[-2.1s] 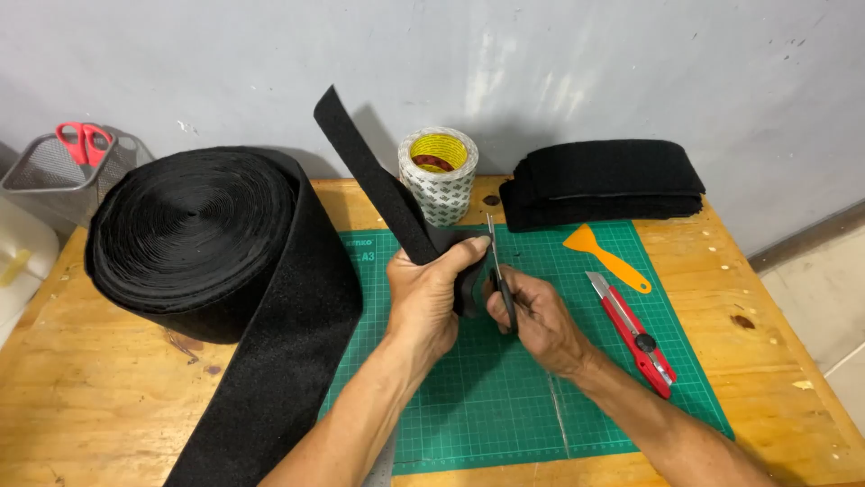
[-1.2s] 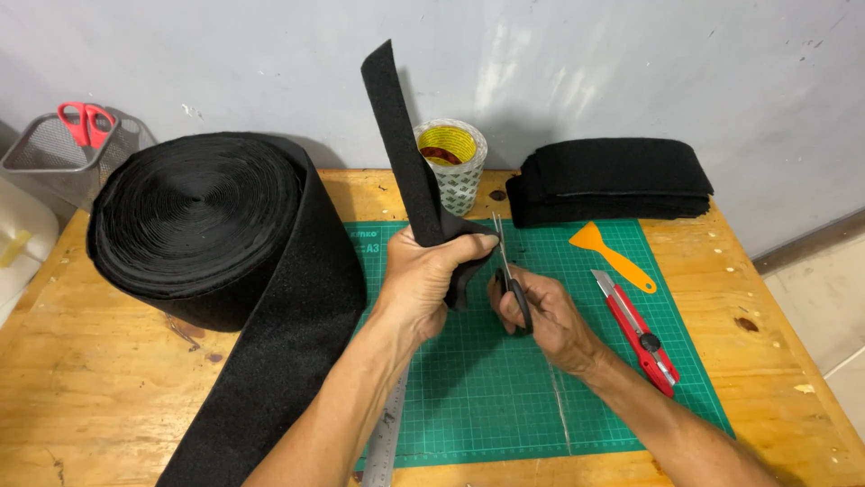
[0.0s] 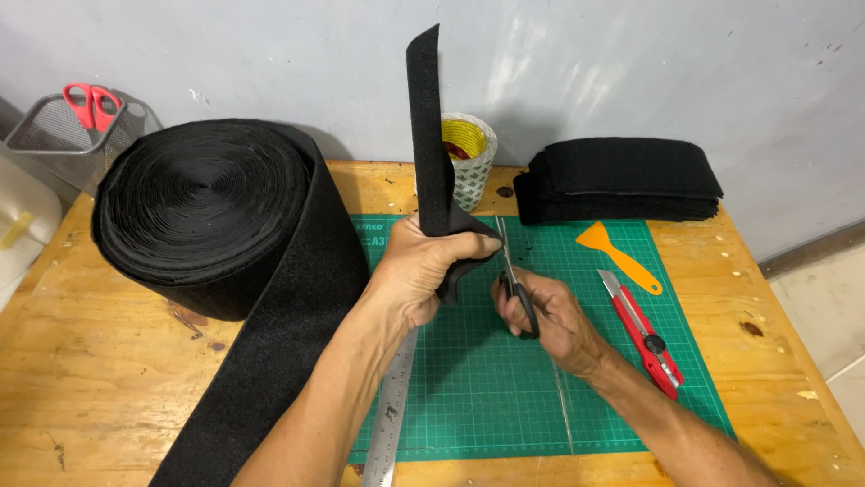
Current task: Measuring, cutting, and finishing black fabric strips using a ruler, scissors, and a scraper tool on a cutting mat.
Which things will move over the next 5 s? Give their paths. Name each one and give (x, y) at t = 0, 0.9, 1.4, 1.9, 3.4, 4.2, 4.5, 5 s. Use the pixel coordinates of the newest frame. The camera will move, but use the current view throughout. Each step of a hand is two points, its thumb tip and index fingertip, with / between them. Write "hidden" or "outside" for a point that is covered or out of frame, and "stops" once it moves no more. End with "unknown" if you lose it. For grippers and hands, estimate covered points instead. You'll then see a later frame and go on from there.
black fabric strip: (434, 181) (436, 183) (436, 183) (435, 185) (404, 201) (427, 222) (404, 226) (444, 202)
black-handled scissors: (511, 275) (505, 279) (503, 282) (504, 283) (509, 270) (581, 222) (589, 219) (546, 241)
left hand: (500, 251)/(481, 232) (489, 261)/(473, 240) (484, 264)/(466, 243) (481, 260)/(463, 243) (506, 219)/(481, 216) (526, 252)/(504, 239) (514, 233)/(483, 219) (440, 178)/(424, 177)
right hand: (497, 295)/(498, 325) (497, 307)/(498, 331) (495, 306)/(501, 334) (496, 305)/(506, 334) (490, 286)/(498, 315) (548, 252)/(570, 230) (558, 242)/(577, 226) (523, 272)/(546, 246)

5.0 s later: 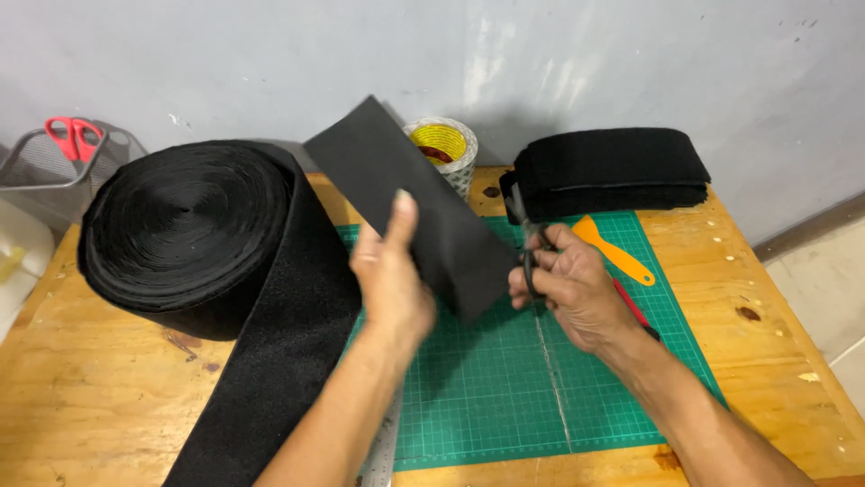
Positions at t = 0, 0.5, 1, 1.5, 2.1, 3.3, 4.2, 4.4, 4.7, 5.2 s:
black fabric strip: (422, 210) (475, 306) (472, 313) (467, 313) (477, 322) stops
black-handled scissors: (528, 241) (515, 250) (513, 251) (537, 241) (545, 234) (501, 264) stops
left hand: (414, 187)/(401, 187) (492, 237)/(466, 235) (484, 239)/(466, 236) (492, 246)/(479, 253) (510, 251)/(495, 252) (489, 230)/(472, 236) (488, 228)/(472, 232) (488, 231)/(472, 236) stops
right hand: (507, 274)/(529, 245) (493, 284)/(513, 253) (479, 288)/(507, 260) (505, 267)/(529, 248) (517, 251)/(530, 242) (486, 276)/(494, 308) stops

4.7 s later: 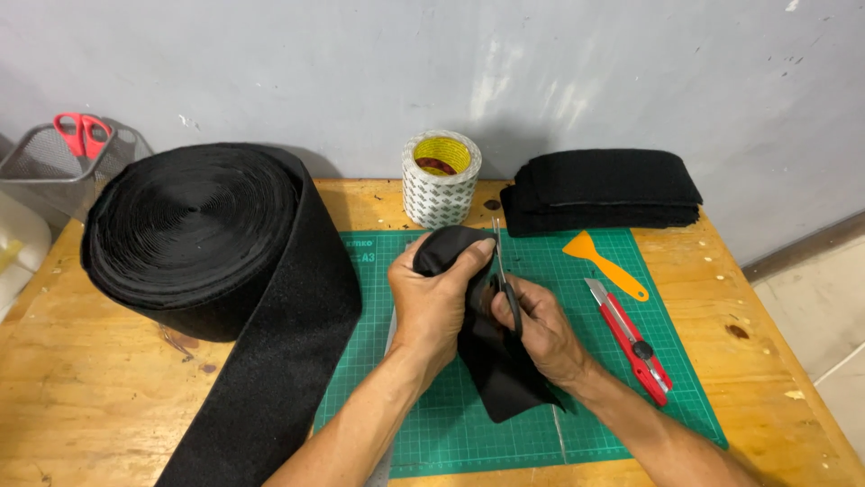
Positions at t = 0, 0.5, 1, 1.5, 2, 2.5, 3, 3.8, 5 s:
black fabric strip: (480, 327) (481, 330) (478, 330) (480, 331) (481, 329) (476, 330) (468, 325) (454, 322) (432, 320)
right hand: (488, 289)/(499, 324) (494, 290)/(496, 321) (489, 289)/(490, 320) (485, 289)/(498, 321) (486, 290)/(493, 322) (486, 295)/(492, 327) (488, 293)/(492, 323) (488, 301)/(487, 332) (486, 313)/(487, 339)

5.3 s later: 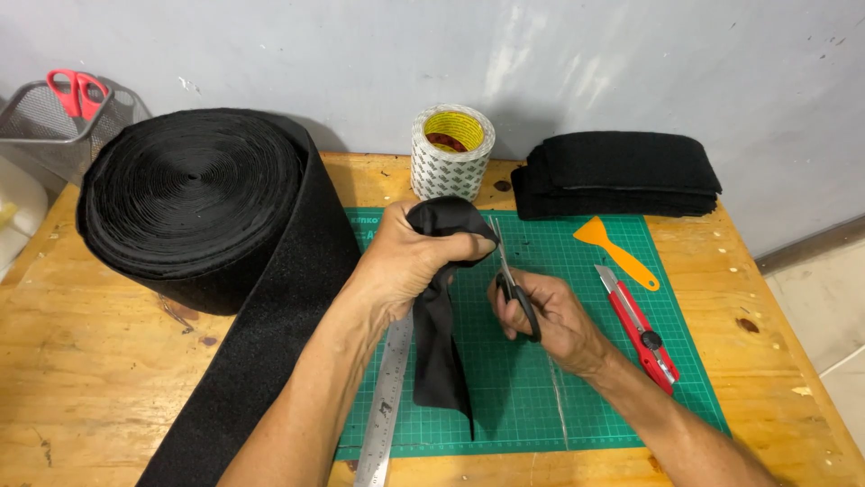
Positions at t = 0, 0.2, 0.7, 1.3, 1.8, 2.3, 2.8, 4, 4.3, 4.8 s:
black fabric strip: (434, 303) (433, 304) (427, 303) (427, 305) (425, 305) (424, 303) (420, 301) (461, 300) (456, 302) (453, 300)
black-handled scissors: (507, 275) (507, 276) (505, 276) (507, 277) (504, 278) (505, 279) (504, 278) (533, 261) (529, 261) (522, 263)
left hand: (492, 242)/(484, 230) (489, 244)/(481, 232) (485, 247)/(475, 235) (490, 247)/(477, 237) (490, 240)/(479, 232) (487, 241)/(478, 232) (484, 241)/(473, 233) (507, 225)/(498, 208) (504, 225)/(494, 205) (507, 223)/(491, 218)
right hand: (497, 299)/(498, 328) (498, 301)/(500, 326) (497, 303)/(503, 327) (502, 306)/(497, 325) (492, 306)/(497, 325) (496, 310)/(501, 330) (492, 305)/(503, 328) (531, 278)/(521, 304) (524, 280)/(521, 306) (511, 284)/(516, 309)

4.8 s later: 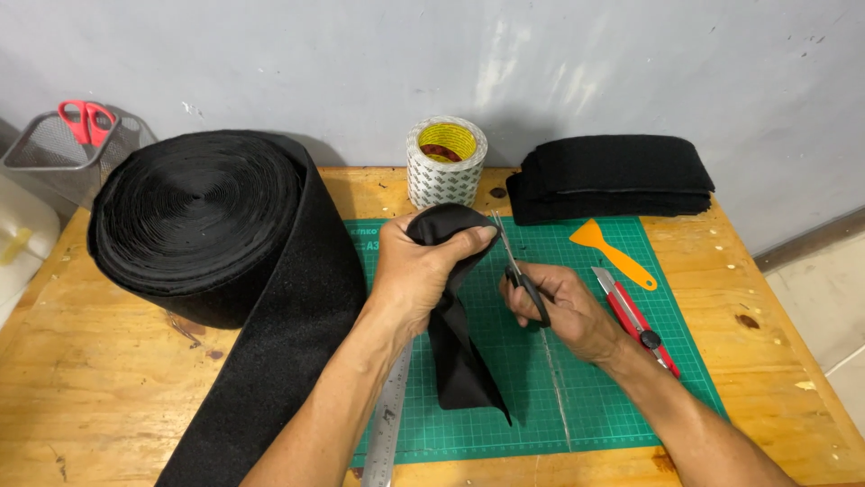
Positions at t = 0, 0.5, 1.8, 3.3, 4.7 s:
black fabric strip: (449, 306) (449, 306) (455, 305) (445, 307) (429, 307)
black-handled scissors: (515, 268) (509, 271) (507, 273) (504, 276) (502, 284)
left hand: (498, 229)/(482, 225) (490, 229)/(476, 230) (483, 232)/(471, 231) (479, 241)/(468, 235) (467, 248)/(458, 234)
right hand: (505, 288)/(511, 313) (503, 290)/(503, 317) (493, 290)/(502, 319) (492, 300)/(506, 328) (493, 307)/(514, 331)

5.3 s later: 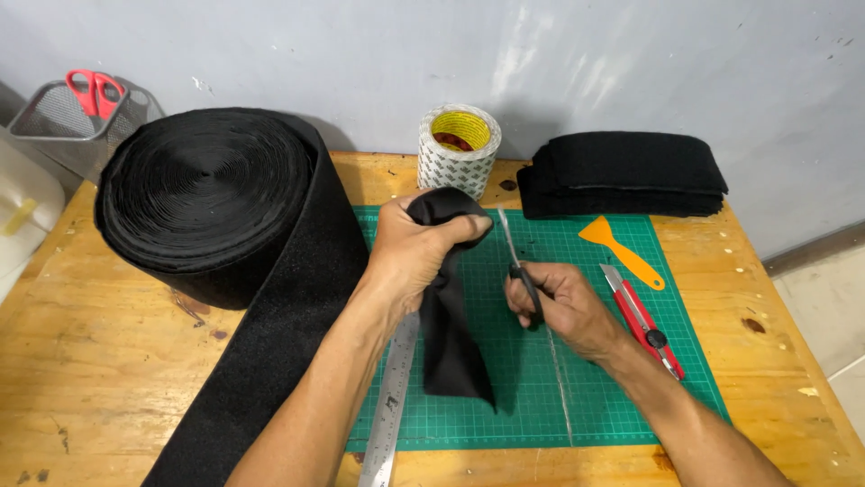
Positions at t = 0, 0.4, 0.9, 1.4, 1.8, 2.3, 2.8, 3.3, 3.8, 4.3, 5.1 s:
black fabric strip: (443, 288) (463, 291) (473, 295) (469, 294) (478, 283) (500, 307) (478, 297) (476, 301) (489, 310) (510, 371) (441, 247)
black-handled scissors: (518, 266) (526, 257) (513, 261) (525, 258) (575, 230) (612, 224) (538, 254) (526, 259) (587, 220) (549, 233) (585, 214)
left hand: (482, 224)/(468, 215) (495, 216)/(480, 214) (506, 217)/(488, 215) (491, 211)/(474, 215) (480, 195)/(469, 208) (524, 219)/(507, 229) (518, 210)/(497, 214) (516, 223)/(498, 205) (526, 223)/(510, 223) (559, 299)/(549, 304) (607, 287)/(563, 241)
right hand: (501, 283)/(515, 313) (505, 275)/(511, 301) (496, 283)/(509, 310) (507, 274)/(512, 304) (560, 251)/(537, 252) (576, 249)/(561, 222) (530, 277)/(527, 291) (514, 279)/(518, 302) (560, 244)/(543, 226) (533, 264)/(554, 229) (554, 236)/(591, 215)

